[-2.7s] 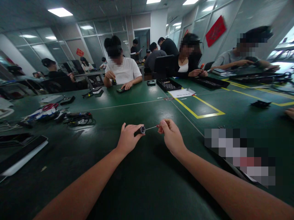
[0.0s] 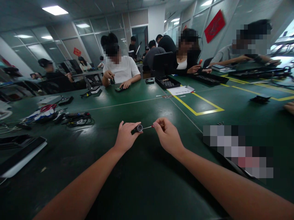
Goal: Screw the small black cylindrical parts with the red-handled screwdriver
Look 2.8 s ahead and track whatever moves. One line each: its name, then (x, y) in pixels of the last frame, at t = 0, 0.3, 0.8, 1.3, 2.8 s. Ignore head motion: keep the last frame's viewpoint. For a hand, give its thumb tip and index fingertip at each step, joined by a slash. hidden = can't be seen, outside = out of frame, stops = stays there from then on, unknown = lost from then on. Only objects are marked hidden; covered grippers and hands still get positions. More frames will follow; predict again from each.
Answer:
small black watch-like part with round silver rim: (139, 128) (137, 127) (138, 128) (138, 127) (147, 130)
red-handled screwdriver: (154, 126) (152, 126) (153, 126) (153, 126) (157, 121)
left hand: (141, 131)/(141, 123) (139, 130)/(139, 124) (141, 131)/(140, 124) (140, 131)/(140, 124) (151, 133)/(150, 129)
right hand: (155, 123)/(154, 126) (152, 125)/(151, 126) (153, 125)/(152, 125) (155, 123)/(155, 125) (159, 121)/(160, 119)

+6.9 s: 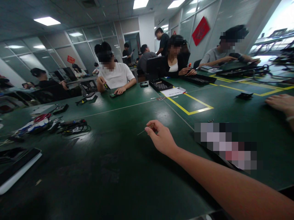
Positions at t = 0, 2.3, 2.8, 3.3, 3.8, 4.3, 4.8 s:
small black watch-like part with round silver rim: hidden hidden (46, 162) (114, 141) (132, 136) (135, 137) (135, 136)
red-handled screwdriver: (146, 130) (146, 131) (146, 130) (146, 130) (155, 124) (148, 129) (148, 130)
right hand: (146, 128)/(146, 127) (146, 129)/(146, 127) (147, 129)/(146, 127) (147, 128)/(147, 127) (157, 119)/(156, 121) (149, 126)/(147, 126) (149, 126)/(146, 130)

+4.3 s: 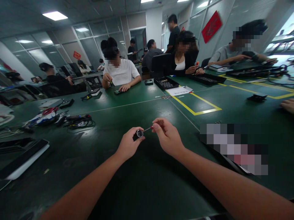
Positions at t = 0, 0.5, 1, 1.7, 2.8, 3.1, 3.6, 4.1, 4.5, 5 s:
red-handled screwdriver: (153, 127) (152, 128) (150, 130) (150, 133) (155, 127) (153, 126) (150, 129) (151, 130) (148, 133) (148, 133)
right hand: (154, 124)/(152, 124) (154, 124)/(151, 128) (153, 126)/(150, 128) (152, 126)/(148, 129) (158, 120)/(158, 124) (155, 121)/(154, 123) (151, 127)/(150, 128) (153, 126)/(149, 125) (151, 127)/(146, 132) (149, 131)/(145, 129)

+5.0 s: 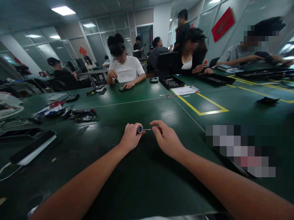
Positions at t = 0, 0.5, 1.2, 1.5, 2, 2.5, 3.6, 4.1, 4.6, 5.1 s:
red-handled screwdriver: (152, 130) (153, 130) (159, 123) (157, 124) (155, 125) (155, 126) (154, 128) (159, 125) (155, 124) (154, 124)
right hand: (154, 128)/(150, 125) (155, 126)/(151, 126) (162, 117)/(161, 121) (159, 119)/(158, 122) (158, 122)/(156, 123) (159, 119)/(155, 125) (157, 123)/(152, 126) (161, 117)/(159, 124) (157, 119)/(155, 121) (154, 123)/(156, 122)

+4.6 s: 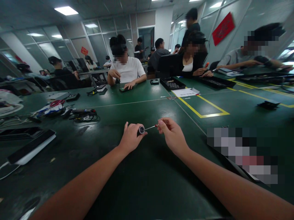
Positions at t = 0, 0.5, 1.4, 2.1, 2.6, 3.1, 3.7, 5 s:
small black watch-like part with round silver rim: (141, 130) (142, 130) (138, 128) (138, 129) (138, 127) (138, 129) (140, 131) (145, 140)
red-handled screwdriver: (157, 125) (156, 126) (150, 123) (148, 127) (148, 129) (148, 129) (153, 126) (158, 126)
left hand: (146, 132)/(144, 130) (146, 132)/(144, 130) (143, 130)/(141, 127) (142, 130)/(141, 128) (143, 129)/(140, 128) (143, 130)/(141, 128) (145, 132)/(143, 131) (146, 144)/(151, 139)
right hand: (159, 121)/(157, 123) (156, 124)/(157, 124) (155, 112)/(151, 112) (147, 123)/(143, 110) (136, 133)/(150, 104) (139, 142)/(156, 108) (156, 122)/(154, 125) (157, 122)/(155, 119)

